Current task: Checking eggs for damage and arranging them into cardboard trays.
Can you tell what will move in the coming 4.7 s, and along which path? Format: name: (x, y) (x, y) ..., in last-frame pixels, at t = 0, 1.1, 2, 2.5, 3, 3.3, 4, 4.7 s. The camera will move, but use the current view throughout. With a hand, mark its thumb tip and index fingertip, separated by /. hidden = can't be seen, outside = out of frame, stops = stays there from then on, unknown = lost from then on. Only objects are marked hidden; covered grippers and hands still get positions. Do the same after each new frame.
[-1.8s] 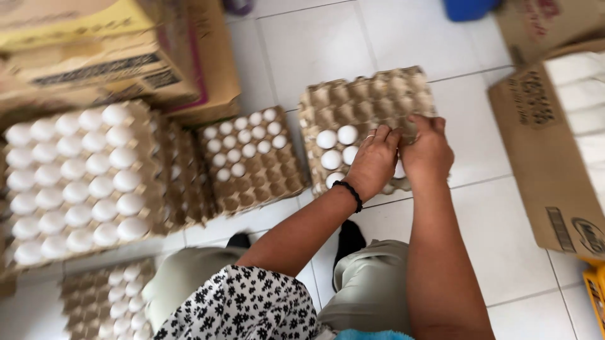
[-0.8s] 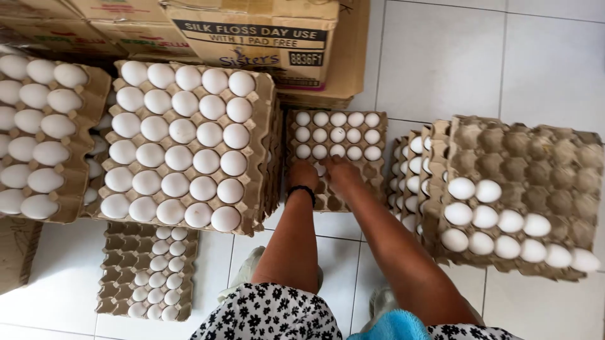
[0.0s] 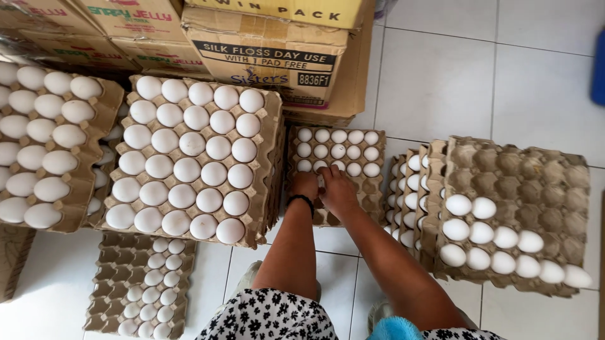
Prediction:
white egg with dark specks: (320, 179) (469, 183) (465, 187) (372, 217) (212, 326) (205, 325) hidden hidden
left hand: (317, 176)/(317, 178) (439, 164)/(453, 155) (460, 194)/(463, 168) (376, 215)/(369, 188) (212, 321)/(217, 296) (203, 329)/(199, 316) (162, 323)/(153, 314) (162, 316)/(157, 309)
right hand: (322, 191)/(320, 172) (452, 200)/(496, 172) (488, 188)/(485, 177) (384, 226)/(392, 203) outside outside outside outside

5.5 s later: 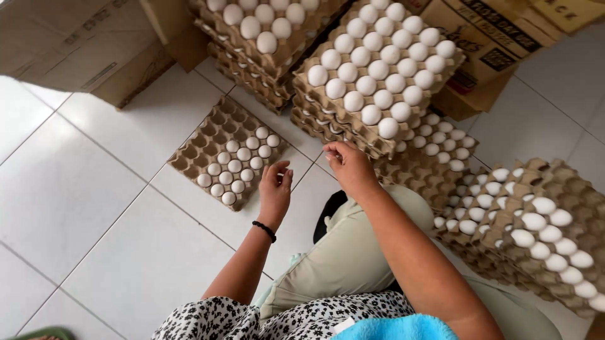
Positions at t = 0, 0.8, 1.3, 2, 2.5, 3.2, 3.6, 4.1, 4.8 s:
white egg: hidden hidden hidden hidden (497, 138) (551, 177) (572, 194) (594, 241) (572, 242)
left hand: (290, 172)/(289, 165) (461, 124)/(439, 125) (446, 119)/(432, 124) (448, 117)/(443, 118) (492, 118)/(500, 123) (564, 158)/(575, 156) (592, 191)/(603, 181) (602, 249)/outside (576, 226)/(593, 217)
right hand: (328, 159)/(326, 151) (413, 149)/(422, 136) (361, 137)/(360, 127) (402, 114)/(406, 99) (497, 143)/(521, 127) (574, 188)/outside outside outside (600, 243)/outside

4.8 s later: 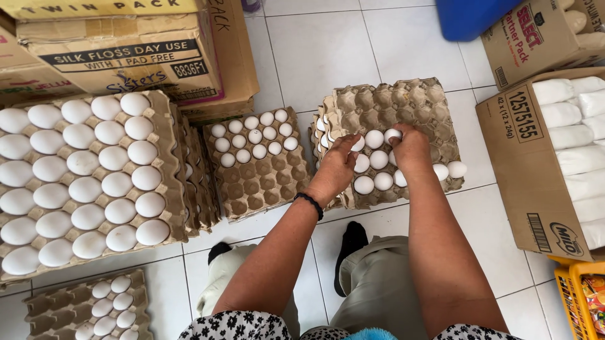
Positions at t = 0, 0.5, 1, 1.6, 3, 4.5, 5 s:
white egg: (290, 144) (290, 144) (290, 144) (290, 144) (305, 130) (330, 135) (398, 127)
left hand: (355, 154)/(359, 135) (317, 151)/(319, 135) (269, 169)/(267, 167) (276, 173)/(272, 170) (284, 135)/(288, 122) (318, 136)/(322, 126) (396, 125)/(401, 118)
right hand: (391, 138)/(394, 126) (405, 125)/(407, 117) (271, 161)/(266, 151) (276, 151)/(275, 138) (297, 148)/(302, 120) (338, 146)/(337, 121) (404, 132)/(415, 117)

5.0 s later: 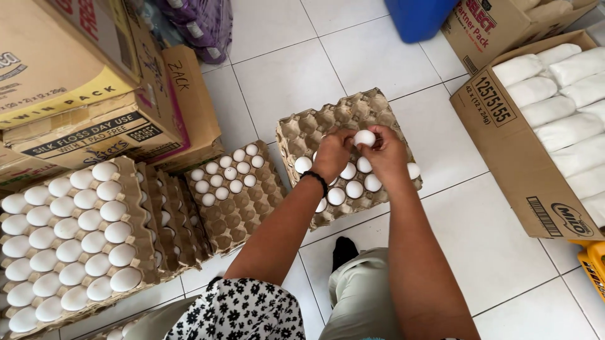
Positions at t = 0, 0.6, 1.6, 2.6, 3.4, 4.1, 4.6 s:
left hand: (352, 140)/(356, 132) (351, 155)/(358, 137) (334, 154)/(345, 140) (343, 156)/(350, 142) (307, 171)/(316, 156) (275, 190)/(278, 181) (252, 189)/(251, 186)
right hand: (360, 146)/(368, 129) (358, 153)/(365, 139) (357, 149)/(364, 138) (352, 156)/(355, 137) (358, 152)/(362, 141) (332, 148)/(343, 124) (253, 184)/(247, 171)

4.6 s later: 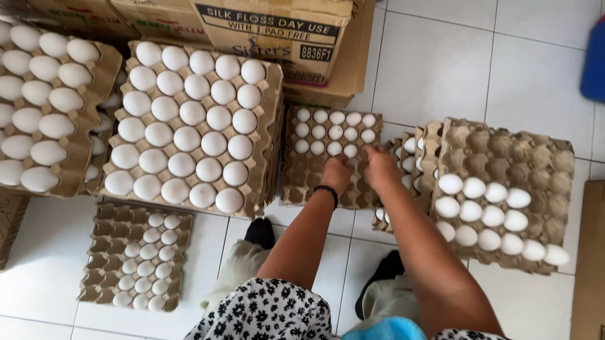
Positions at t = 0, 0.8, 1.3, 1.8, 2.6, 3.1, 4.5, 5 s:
white egg: (351, 150) (345, 153) (386, 151) (443, 202) (476, 215) (551, 239) (543, 238) (543, 238)
left hand: (349, 165)/(348, 160) (340, 154)/(343, 151) (367, 141)/(378, 134) (416, 189)/(427, 176) (450, 209)/(453, 199) (486, 237)/(490, 224) (454, 232)/(466, 219) (411, 182)/(417, 177)
right hand: (363, 166)/(363, 148) (347, 160)/(347, 142) (377, 166)/(397, 140) (428, 223)/(460, 196) (465, 228)/(477, 202) (533, 238)/(553, 227) (532, 241)/(559, 219) (425, 175)/(429, 161)

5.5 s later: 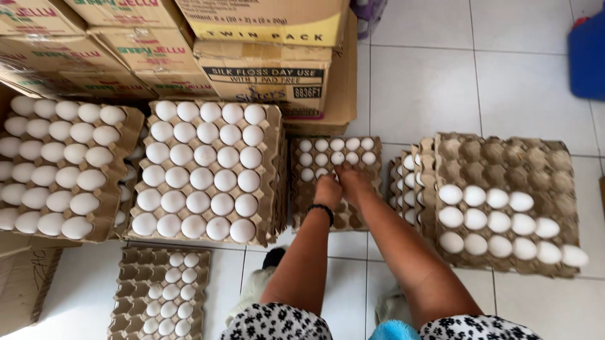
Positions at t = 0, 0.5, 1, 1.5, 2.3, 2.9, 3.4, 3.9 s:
white egg: (337, 174) (334, 171) (332, 169) (360, 149) (418, 173) (490, 205) (559, 227) (552, 227)
left hand: (336, 181)/(337, 175) (327, 185)/(330, 179) (324, 171)/(327, 175) (341, 140)/(350, 134) (407, 164)/(418, 152) (478, 203)/(479, 196) (551, 226)/(566, 219) (541, 230)/(558, 220)
right hand: (339, 180)/(338, 171) (336, 184)/(331, 169) (329, 180)/(330, 161) (356, 164)/(365, 141) (424, 185)/(442, 166) (489, 217)/(498, 194) (554, 232)/(572, 221) (550, 234)/(566, 222)

